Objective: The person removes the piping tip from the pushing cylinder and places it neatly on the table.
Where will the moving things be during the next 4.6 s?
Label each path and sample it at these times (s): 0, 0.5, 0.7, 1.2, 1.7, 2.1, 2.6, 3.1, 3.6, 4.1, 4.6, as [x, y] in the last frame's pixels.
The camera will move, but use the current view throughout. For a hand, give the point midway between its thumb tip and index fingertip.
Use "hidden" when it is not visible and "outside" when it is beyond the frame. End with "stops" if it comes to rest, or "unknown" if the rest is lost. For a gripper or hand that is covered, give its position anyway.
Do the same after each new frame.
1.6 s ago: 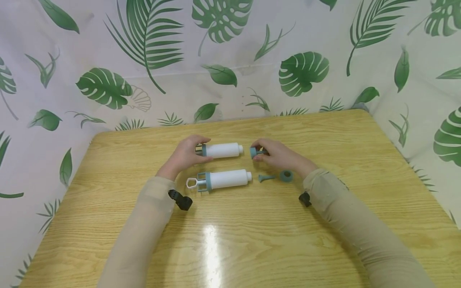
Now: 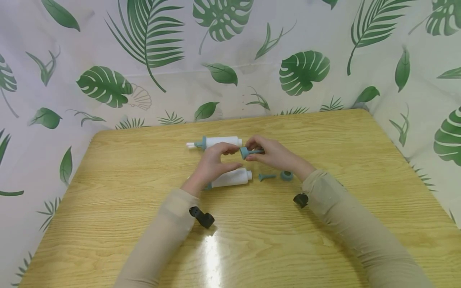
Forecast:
teal screw ring: [244, 153] [243, 153] [242, 153] [239, 152] [241, 154] [242, 155] [244, 154] [245, 154] [248, 150] [258, 147] [267, 146]
long teal piping tip: [254, 152] [253, 152] [252, 152] [248, 152] [246, 152] [245, 153] [241, 154] [239, 155] [238, 154] [240, 150] [251, 147]
left hand: [246, 156] [248, 155] [247, 154] [243, 153] [246, 155] [247, 155] [248, 155] [248, 154] [244, 155] [245, 151] [255, 147]
right hand: [252, 153] [251, 154] [252, 154] [257, 151] [255, 151] [254, 152] [252, 153] [251, 154] [255, 151] [263, 148] [271, 146]

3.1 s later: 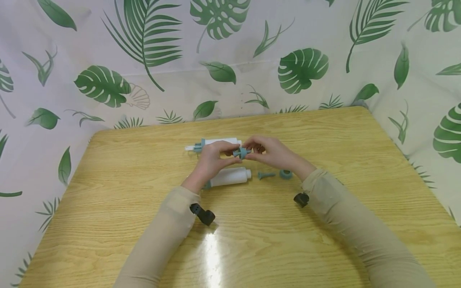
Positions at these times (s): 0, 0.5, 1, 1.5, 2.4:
teal screw ring: [243, 153] [247, 149] [257, 146] [266, 145] [274, 145]
long teal piping tip: [238, 154] [237, 152] [239, 148] [250, 146] [260, 143]
left hand: [247, 153] [243, 153] [244, 149] [254, 146] [263, 142]
right hand: [250, 152] [254, 150] [262, 146] [270, 144] [277, 143]

